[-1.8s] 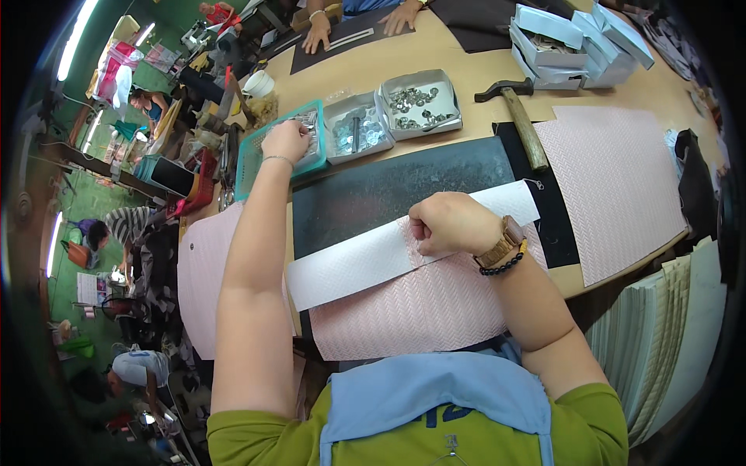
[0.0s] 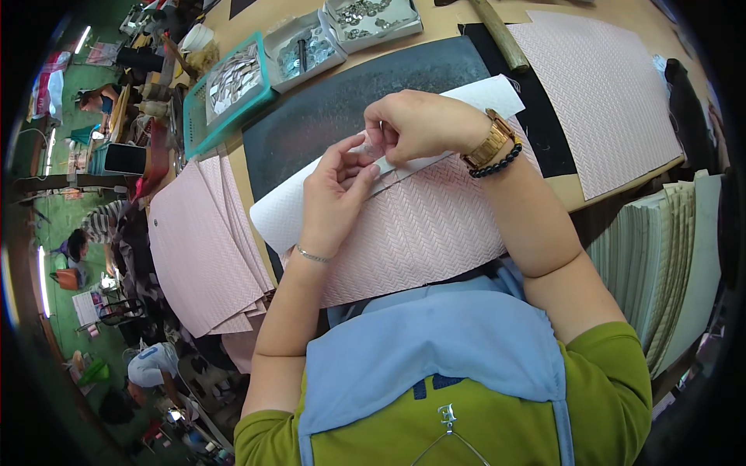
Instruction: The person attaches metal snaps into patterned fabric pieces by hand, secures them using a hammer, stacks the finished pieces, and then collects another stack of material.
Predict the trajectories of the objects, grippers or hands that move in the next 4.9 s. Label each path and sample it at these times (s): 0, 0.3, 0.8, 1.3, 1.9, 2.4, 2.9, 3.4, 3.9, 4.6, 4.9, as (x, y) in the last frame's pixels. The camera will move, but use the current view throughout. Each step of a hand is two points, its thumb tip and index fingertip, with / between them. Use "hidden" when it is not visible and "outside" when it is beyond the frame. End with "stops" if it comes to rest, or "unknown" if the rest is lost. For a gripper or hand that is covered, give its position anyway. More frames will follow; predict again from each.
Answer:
small metal snap washer: hidden hidden hidden hidden hidden (307, 45) (297, 47) (385, 159) (387, 164) stops
left hand: (375, 168)/(363, 138) (375, 169)/(361, 140) (375, 169)/(365, 143) (374, 169)/(368, 156) (329, 51)/(323, 47) (306, 44)/(304, 43) (296, 53)/(296, 49) (380, 168)/(382, 158) (382, 171)/(381, 159) stops
right hand: (395, 157)/(387, 143) (397, 155)/(388, 140) (393, 153)/(384, 141) (394, 156)/(383, 142) (392, 154)/(386, 141) (390, 150)/(386, 138) (385, 150)/(381, 139) (386, 144)/(383, 132) (388, 143)/(385, 132) (388, 143)/(385, 131) outside

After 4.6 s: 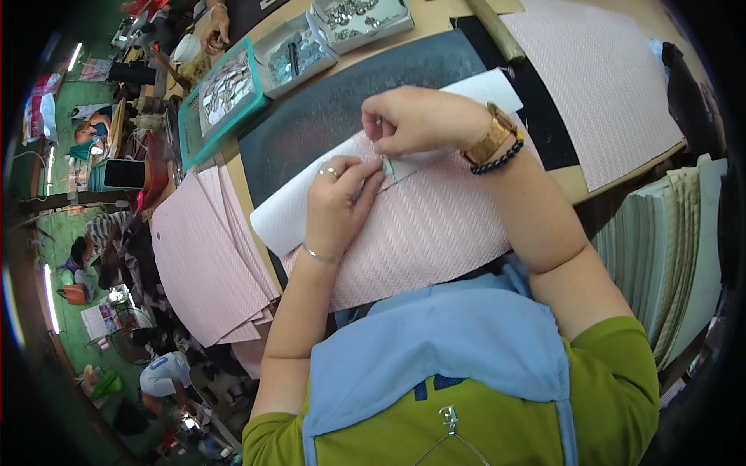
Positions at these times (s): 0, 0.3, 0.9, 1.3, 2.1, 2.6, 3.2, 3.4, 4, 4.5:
pink herringbone fabric sheet with white backing: (397, 198) (400, 202) (392, 214) (385, 217) (383, 218) (370, 227) (372, 224) (376, 222) (388, 216) (232, 279)
wooden-handled hammer: (492, 23) (492, 23) (527, 80) (441, 168) (420, 165) (351, 186) (397, 166) (417, 168) (482, 23) (491, 29)
left hand: (378, 177)/(375, 165) (377, 179)/(373, 171) (377, 180)/(371, 172) (376, 179)/(372, 173) (378, 180)/(373, 173) (388, 184)/(301, 130) (393, 186)/(294, 128) (394, 187)/(299, 126) (387, 190)/(369, 161) (85, 230)/(78, 222)
right hand: (381, 149)/(378, 137) outside (522, 130)/(520, 96) (483, 211)/(466, 156) (473, 200)/(441, 150) (444, 192)/(372, 165) (468, 197)/(416, 159) (477, 201)/(440, 152) (494, 42)/(488, 13) (590, 90)/(601, 68)

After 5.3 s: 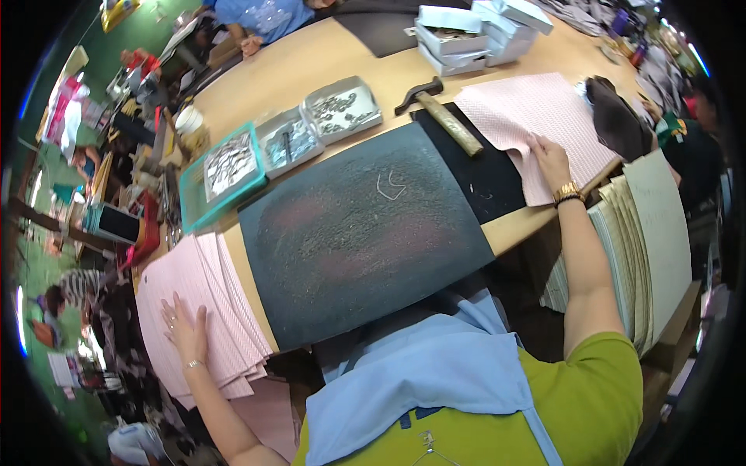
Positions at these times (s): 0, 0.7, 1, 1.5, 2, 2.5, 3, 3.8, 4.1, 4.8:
pink herringbone fabric sheet with white backing: (539, 130) (400, 228) (390, 237) (357, 251) stops
small metal snap: hidden hidden hidden hidden hidden hidden (322, 115) (316, 177) (335, 166) (327, 180)
left hand: (203, 309)/(174, 295) (293, 248)/(300, 237) (288, 259)/(279, 240) (298, 145)/(293, 137) (317, 126)/(316, 127) (315, 129)/(316, 124) (317, 126)/(319, 117) (319, 178)/(310, 161) (313, 187)/(303, 166) (313, 175)/(315, 175)
right hand: (528, 137)/(531, 134) (374, 261)/(363, 235) (324, 284)/(303, 249) (330, 177)/(332, 175) (331, 172)/(332, 168) (329, 167)/(330, 165) (338, 145)/(335, 133) (329, 185)/(320, 174) (339, 171)/(332, 161) (333, 187)/(328, 178)

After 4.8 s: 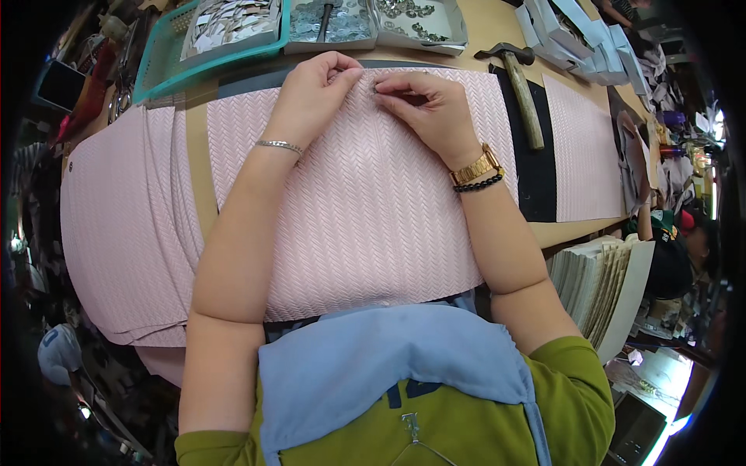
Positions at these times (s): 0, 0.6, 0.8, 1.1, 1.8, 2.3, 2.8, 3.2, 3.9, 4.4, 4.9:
left hand: (355, 71)/(353, 72) (354, 74)/(351, 72) (366, 85)/(364, 80) (385, 92)/(376, 84) (352, 73)/(354, 54) (378, 73)/(380, 75) (370, 78)/(371, 76) (353, 79)/(340, 64) (360, 76)/(348, 73) (380, 95)/(374, 84) (362, 101)/(365, 87)
right hand: (380, 99)/(379, 85) (371, 99)/(372, 87) (377, 93)/(383, 77) (388, 97)/(387, 85) (375, 96)/(375, 84) (390, 90)/(392, 69) (381, 95)/(378, 75) (384, 94)/(382, 81) (374, 96)/(376, 77) (394, 106)/(389, 91) (398, 103)/(394, 92)

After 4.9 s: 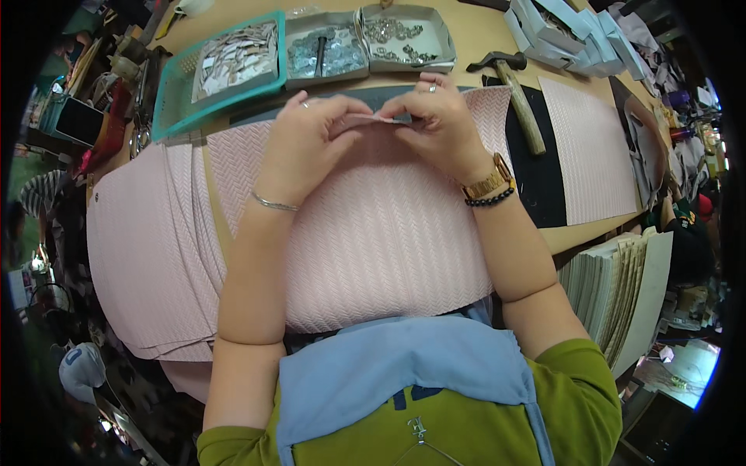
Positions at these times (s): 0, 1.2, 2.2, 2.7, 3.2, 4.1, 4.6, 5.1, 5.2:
pink herringbone fabric sheet with white backing: (371, 212) (456, 368) (385, 211) (378, 240) (373, 232) (366, 232) (380, 234) stops
small white square backing pad: hidden hidden hidden hidden hidden hidden (269, 69) (365, 177) (363, 180)
left hand: (357, 130)/(357, 117) (252, 375)/(244, 358) (244, 127)/(242, 117) (282, 227)/(286, 201) (352, 246)/(344, 189) (247, 51)/(239, 48) (263, 71)/(260, 60) (354, 182)/(352, 172) (353, 181)/(352, 174)
right hand: (390, 128)/(385, 118) (607, 311)/(602, 296) (457, 74)/(449, 64) (477, 201)/(471, 197) (377, 197)/(370, 168) (373, 200)/(373, 191) (392, 183)/(377, 162) (377, 184)/(381, 171) (375, 183)/(379, 175)

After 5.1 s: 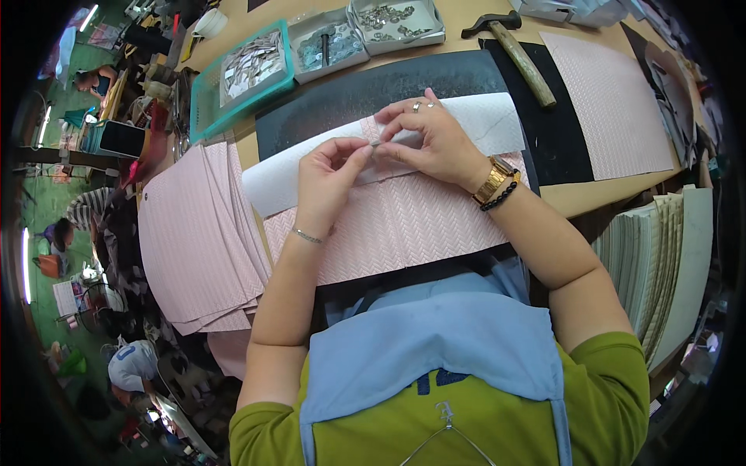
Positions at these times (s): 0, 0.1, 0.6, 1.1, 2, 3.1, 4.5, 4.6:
small white square backing pad: hidden hidden hidden (363, 138) (372, 148) stops
left hand: (366, 151)/(365, 144) (364, 150)/(364, 145) (289, 70)/(284, 71) (357, 145)/(357, 138) (366, 153)/(356, 124) (349, 107)/(345, 100) (371, 161)/(370, 152) (372, 163)/(368, 153)
right hand: (386, 150)/(389, 139) (384, 149)/(388, 142) (389, 135)/(394, 135) (389, 152)/(387, 147) (382, 147)/(379, 136) (380, 154)/(384, 148) (382, 128)/(376, 120) (381, 130)/(377, 123)

